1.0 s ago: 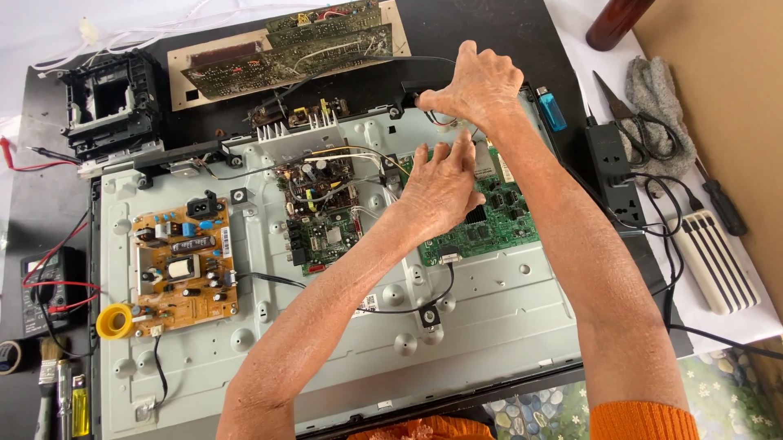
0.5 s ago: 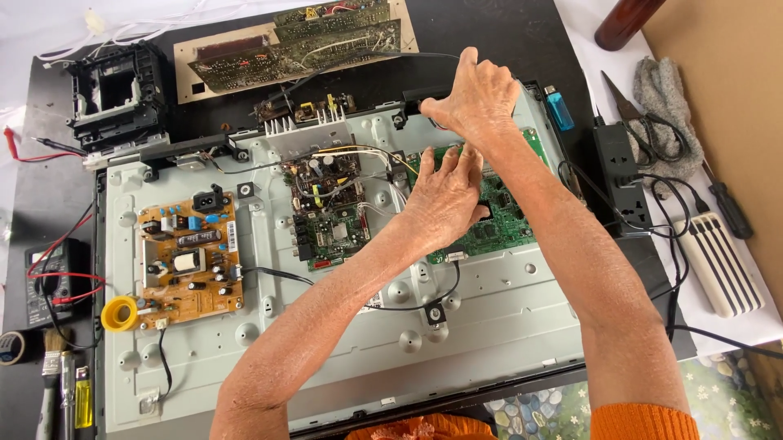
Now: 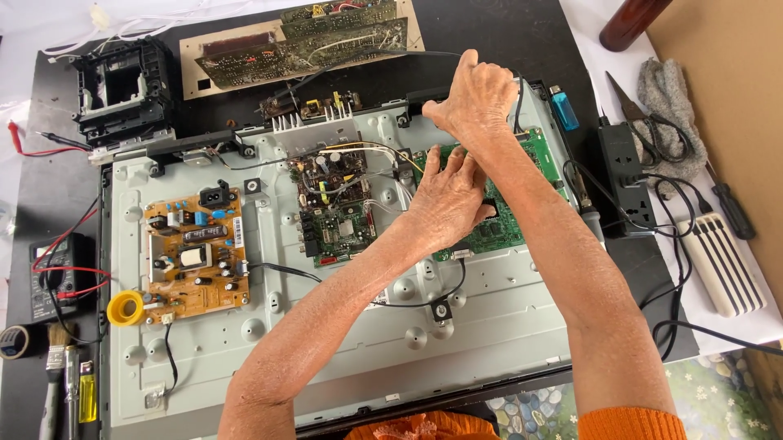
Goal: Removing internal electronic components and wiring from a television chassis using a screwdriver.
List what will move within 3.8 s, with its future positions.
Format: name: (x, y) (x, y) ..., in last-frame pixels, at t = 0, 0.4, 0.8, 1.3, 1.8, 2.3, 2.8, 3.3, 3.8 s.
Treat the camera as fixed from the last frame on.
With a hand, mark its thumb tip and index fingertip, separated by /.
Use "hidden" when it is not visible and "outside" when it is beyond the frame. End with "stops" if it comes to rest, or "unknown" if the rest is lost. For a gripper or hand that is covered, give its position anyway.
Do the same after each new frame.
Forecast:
thin black cable: (418, 53) (418, 52) (424, 52) (434, 52) stops
left hand: (490, 209)/(481, 164) (490, 208)/(479, 166) (488, 206)/(480, 150) (445, 141)/(431, 127) (389, 124)/(397, 117) (388, 124)/(400, 121) (392, 120)/(400, 117) (394, 124)/(399, 114) (399, 127)/(402, 112)
right hand: (440, 104)/(469, 80) (428, 112)/(472, 71) (496, 74)/(504, 73) (502, 95)/(495, 98) (498, 99)/(494, 101) (501, 97)/(494, 100) (504, 99)/(496, 103) (506, 102)/(495, 99) (478, 111)/(461, 112)

